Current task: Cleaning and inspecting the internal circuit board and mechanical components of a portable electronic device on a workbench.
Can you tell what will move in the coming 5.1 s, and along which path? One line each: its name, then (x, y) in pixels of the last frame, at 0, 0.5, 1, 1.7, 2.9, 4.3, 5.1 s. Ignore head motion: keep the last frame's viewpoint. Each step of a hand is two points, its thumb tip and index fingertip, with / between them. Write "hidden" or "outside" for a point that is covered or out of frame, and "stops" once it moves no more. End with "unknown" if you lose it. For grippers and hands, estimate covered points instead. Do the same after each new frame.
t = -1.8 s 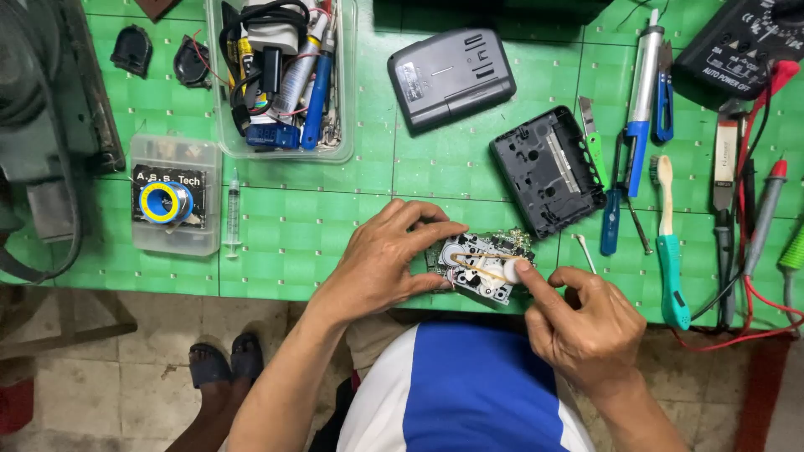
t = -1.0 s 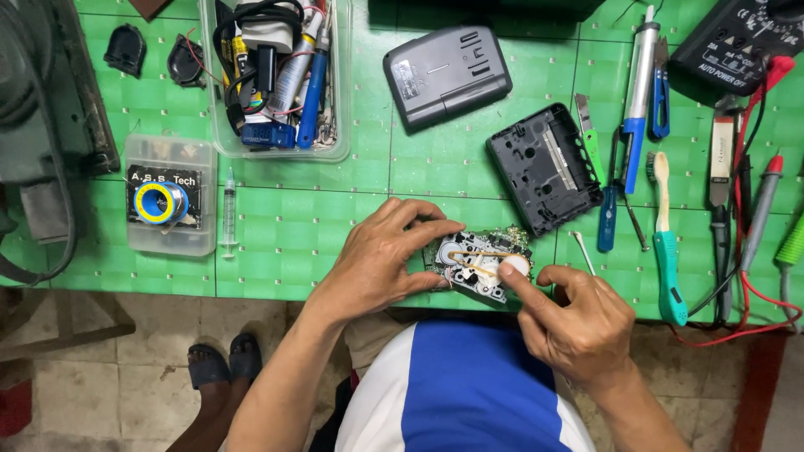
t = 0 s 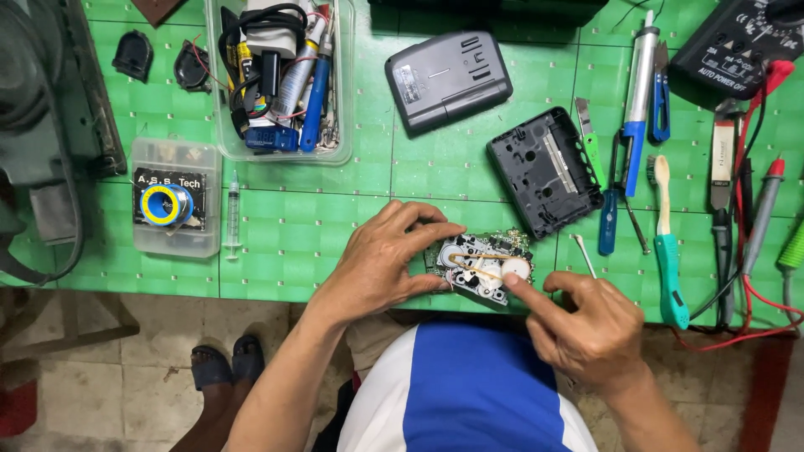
cassette mechanism with green circuit board: (481, 265) (483, 265) (484, 265) (484, 266) (485, 273) (493, 252) (494, 256)
silver and black cassette player housing: (545, 173) (545, 173) (545, 173) (545, 173) (545, 173) (545, 173) (558, 194)
left hand: (453, 288)/(462, 228) (454, 287)/(462, 229) (456, 288)/(462, 230) (456, 287)/(462, 229) (466, 320)/(436, 225) (457, 241)/(462, 203) (531, 174)/(576, 163)
right hand: (542, 296)/(513, 279) (543, 296)/(511, 283) (549, 296)/(517, 280) (559, 288)/(525, 268) (502, 299)/(536, 240) (491, 285)/(543, 235) (497, 286)/(540, 237)

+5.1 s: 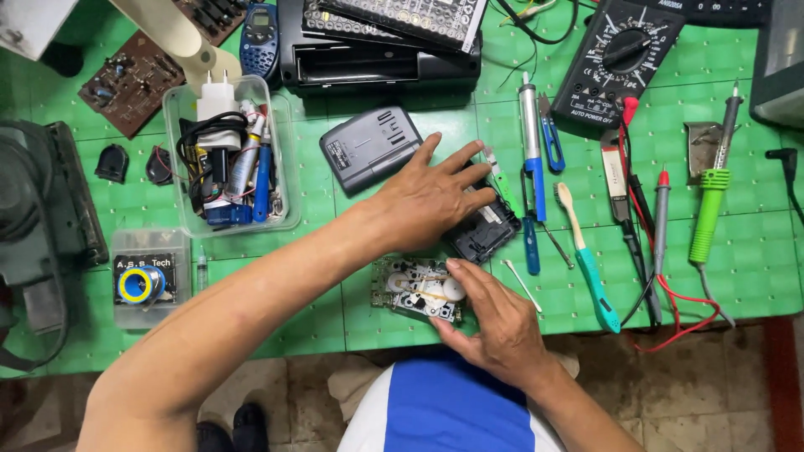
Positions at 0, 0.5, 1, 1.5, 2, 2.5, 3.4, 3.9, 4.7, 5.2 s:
silver and black cassette player housing: (481, 226) (472, 190) (418, 161) (351, 207) (353, 204) (361, 215) (356, 238) (361, 258) (294, 260) (305, 290)
left hand: (452, 212)/(487, 198) (435, 232)/(451, 175) (411, 188)/(409, 173) (312, 224)/(373, 188) (315, 209)/(371, 182) (350, 231)/(358, 200) (301, 218)/(377, 200) (331, 230)/(375, 227) (242, 274)/(279, 190) (259, 302)/(321, 249)
right hand: (433, 314)/(453, 266) (431, 315)/(448, 265) (431, 317)/(448, 266) (427, 322)/(444, 267) (425, 320)/(438, 265) (433, 328)/(460, 255) (373, 292)/(365, 254) (388, 271)/(337, 245) (461, 295)/(468, 234) (429, 332)/(457, 263)

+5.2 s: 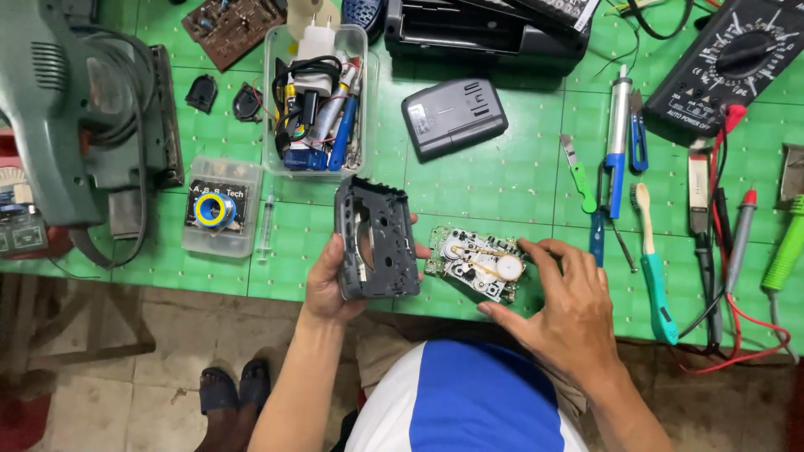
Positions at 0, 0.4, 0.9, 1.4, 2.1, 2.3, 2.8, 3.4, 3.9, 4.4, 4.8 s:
cassette mechanism with green circuit board: (477, 264) (477, 264) (473, 265) (484, 245) (498, 238) (507, 236) (493, 221) (476, 224) (461, 236) (452, 242) (450, 244)
silver and black cassette player housing: (377, 239) (381, 247) (384, 272) (391, 266) (409, 263) (417, 257) (426, 255) (426, 260) (421, 260) stops
left hand: (337, 240)/(394, 205) (352, 251)/(381, 204) (351, 279)/(373, 218) (358, 270)/(380, 222) (384, 264)/(393, 217) (383, 253)/(411, 216) (392, 250)/(422, 211) (395, 251)/(414, 207) (394, 256)/(422, 208) stops
right hand: (484, 306)/(524, 243) (486, 296)/(520, 247) (477, 301)/(506, 273) (492, 282)/(515, 271) (505, 276)/(550, 265) (507, 270)/(556, 261) (501, 266)/(530, 252) (479, 279)/(473, 263) (452, 298)/(431, 278) (450, 299)/(441, 281) (466, 295)/(457, 274)

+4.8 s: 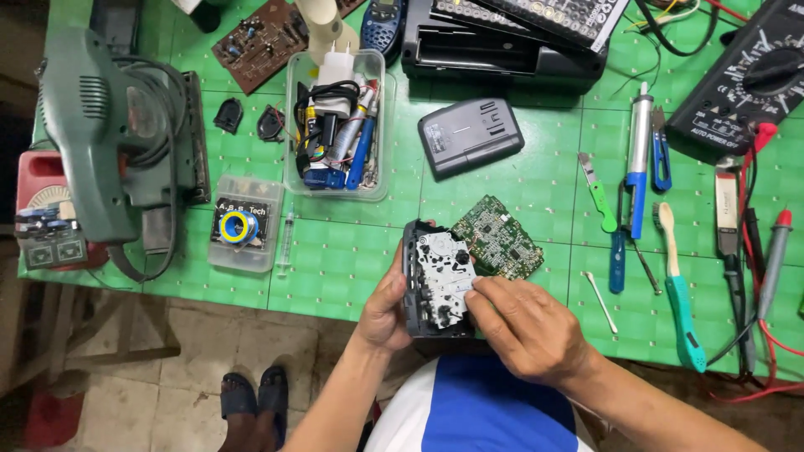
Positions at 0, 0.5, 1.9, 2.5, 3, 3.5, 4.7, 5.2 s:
cassette mechanism with green circuit board: (462, 266) (462, 269) (467, 262) (469, 263) (469, 262) (478, 263) (506, 292) (501, 263)
silver and black cassette player housing: (432, 281) (436, 282) (434, 288) (436, 289) (435, 290) (405, 275) (483, 214) (500, 227)
left hand: (404, 280)/(430, 226) (410, 285)/(429, 226) (414, 299)/(432, 228) (415, 303)/(434, 229) (415, 303)/(434, 230) (377, 289)/(397, 217) (477, 203)/(529, 182) (494, 215)/(549, 205)
right hand: (479, 317)/(470, 295) (483, 320)/(469, 303) (473, 308)/(473, 298) (474, 307)/(474, 297) (476, 309)/(474, 297) (491, 315)/(492, 303) (545, 312)/(545, 293) (533, 266)/(537, 251)

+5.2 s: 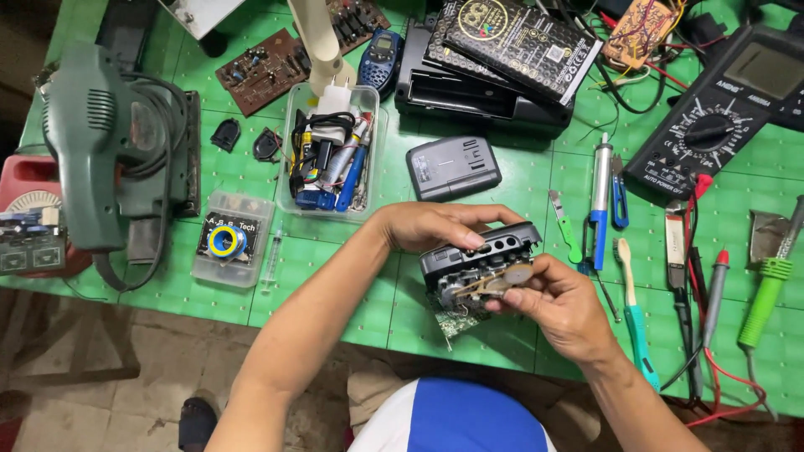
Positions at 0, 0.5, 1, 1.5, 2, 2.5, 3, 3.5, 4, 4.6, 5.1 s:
cassette mechanism with green circuit board: (480, 289) (473, 283) (469, 277) stops
silver and black cassette player housing: (480, 255) (474, 251) (470, 245) (467, 242) (469, 244) stops
left hand: (475, 243)/(524, 237) (473, 237)/(518, 232) (472, 227)/(517, 225) (468, 227)/(515, 221) (469, 229)/(514, 223) (471, 232)/(516, 220) stops
right hand: (508, 292)/(512, 279) (502, 287)/(503, 267) (498, 277)/(499, 259) (496, 277)/(499, 266) (496, 278)/(497, 265) stops

